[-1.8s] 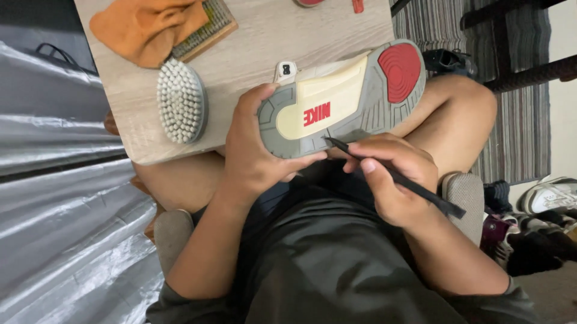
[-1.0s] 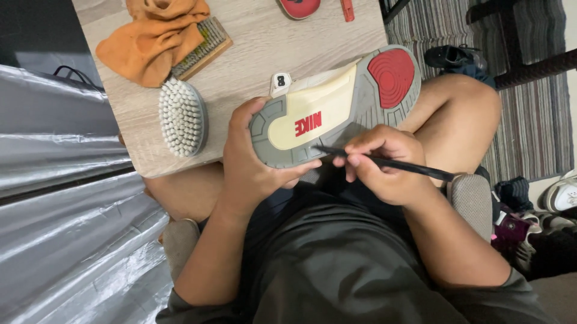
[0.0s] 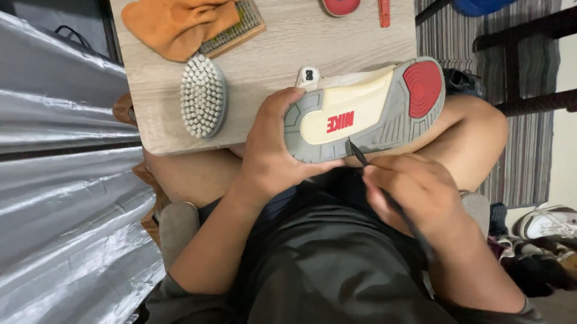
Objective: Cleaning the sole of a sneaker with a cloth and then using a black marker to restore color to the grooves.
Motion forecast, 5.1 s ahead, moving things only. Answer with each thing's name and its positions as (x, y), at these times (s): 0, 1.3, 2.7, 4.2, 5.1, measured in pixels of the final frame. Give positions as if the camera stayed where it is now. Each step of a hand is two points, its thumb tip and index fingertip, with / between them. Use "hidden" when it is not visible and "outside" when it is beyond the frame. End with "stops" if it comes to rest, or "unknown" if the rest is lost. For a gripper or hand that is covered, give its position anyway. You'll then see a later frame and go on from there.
thin black pen-like tool: (391, 202) (399, 209) (416, 157) (415, 166) (411, 162)
right hand: (368, 179)/(370, 172) (373, 182)/(374, 181) (390, 154)/(388, 153) (390, 157)/(392, 157) (385, 156)/(391, 161)

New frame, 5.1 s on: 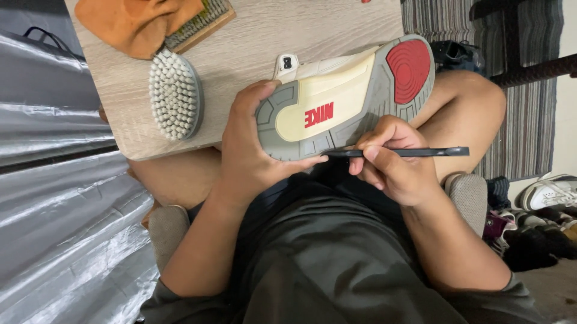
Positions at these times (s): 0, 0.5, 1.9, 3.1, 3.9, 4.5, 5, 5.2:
thin black pen-like tool: (397, 153) (396, 155) (482, 221) (376, 197) (386, 189) (386, 189) (391, 178) (386, 185)
right hand: (369, 148)/(376, 152) (370, 148)/(374, 151) (444, 211)/(421, 187) (335, 164)/(324, 166) (340, 159)/(333, 161) stops

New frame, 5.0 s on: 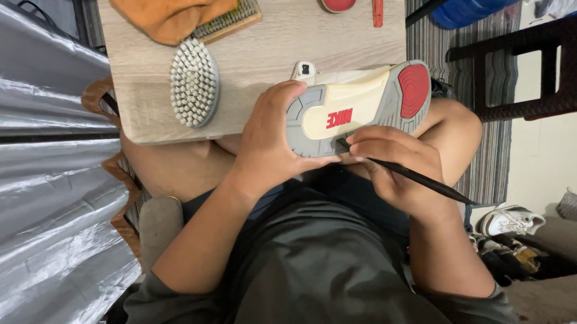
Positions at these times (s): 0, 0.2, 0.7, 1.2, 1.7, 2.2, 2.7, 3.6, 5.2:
Nike sneaker with grey and red sole: (359, 108) (359, 108) (360, 109) (359, 109) (360, 108) (361, 108) (358, 108) (343, 113) (361, 114)
thin black pen-like tool: (408, 173) (402, 179) (408, 167) (411, 156) (420, 142) (419, 138) (412, 134) (279, 14) (303, 11)
right hand: (367, 155)/(355, 154) (364, 155)/(352, 156) (365, 164)/(352, 160) (361, 149)/(355, 143) (365, 145)/(360, 139) (366, 146)/(360, 140) (363, 149)/(357, 144) (295, 37)/(299, 34) unknown

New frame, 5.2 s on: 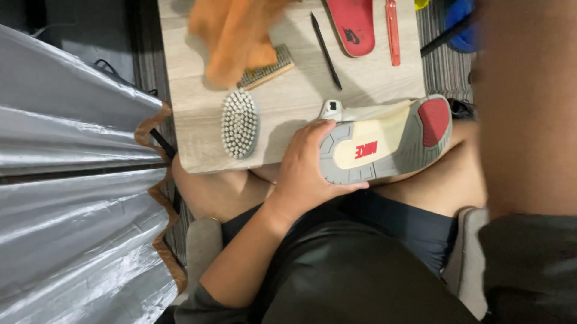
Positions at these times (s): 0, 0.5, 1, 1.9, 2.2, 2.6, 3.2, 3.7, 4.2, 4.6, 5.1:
orange cloth: hidden (576, 231) (382, 176) (382, 174) (378, 176) (372, 176) (381, 178) (383, 179) (452, 230) (453, 232) (374, 177)
left hand: (363, 188)/(331, 124) (361, 185)/(326, 120) (364, 184)/(332, 121) (367, 185)/(333, 123) (364, 185)/(332, 124) (362, 182)/(332, 124) (362, 187)/(333, 124) (362, 186)/(333, 123) (356, 173)/(330, 121) (355, 183)/(332, 121) (358, 183)/(332, 125)

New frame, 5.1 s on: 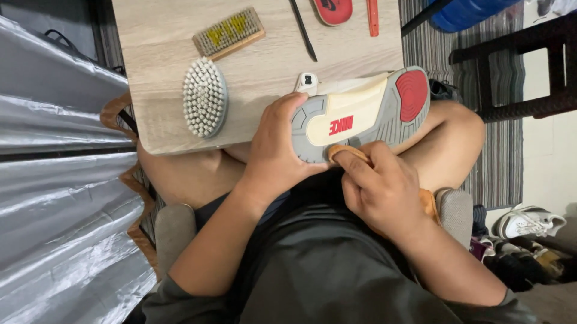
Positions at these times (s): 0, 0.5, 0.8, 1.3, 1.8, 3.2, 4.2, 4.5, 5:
orange cloth: (344, 153) (384, 224) (386, 219) (387, 221) (370, 213) (415, 201) (347, 153) (359, 199) (360, 203)
right hand: (355, 163)/(339, 157) (350, 159)/(338, 166) (352, 153)/(343, 155) (341, 155)/(338, 164) (354, 169)/(344, 148) (319, 172)/(315, 170) (352, 162)/(348, 164) (359, 158)/(339, 151) (340, 150)/(334, 141)

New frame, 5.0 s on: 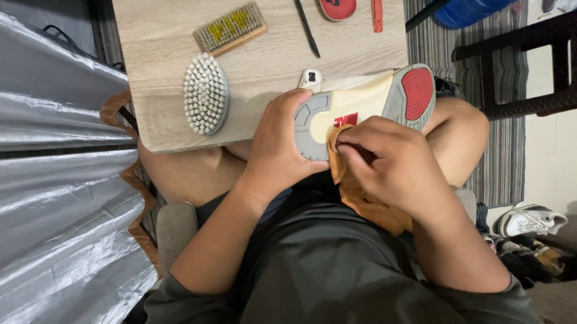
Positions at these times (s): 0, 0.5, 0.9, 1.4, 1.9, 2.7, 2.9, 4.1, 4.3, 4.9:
Nike sneaker with grey and red sole: (365, 106) (365, 107) (365, 106) (366, 107) (368, 107) (370, 108) (371, 108) (343, 89) stops
orange cloth: (364, 202) (365, 204) (365, 201) (361, 204) (359, 205) (360, 208) (363, 208) (423, 206) (430, 212) (425, 212)
left hand: (330, 162)/(307, 94) (325, 158)/(306, 93) (329, 162)/(307, 97) (324, 158)/(308, 95) (323, 160)/(307, 94) (331, 159)/(306, 94) (331, 161)/(305, 95) (323, 147)/(270, 70) (322, 145)/(271, 70) (322, 142)/(272, 71)
right hand: (343, 147)/(338, 138) (335, 146)/(336, 141) (343, 147)/(340, 143) (342, 148)/(343, 142) (340, 148)/(342, 143) (331, 151)/(340, 150) (337, 147)/(343, 149) (311, 148)/(311, 131) (319, 144)/(316, 136) (324, 146)/(315, 132)

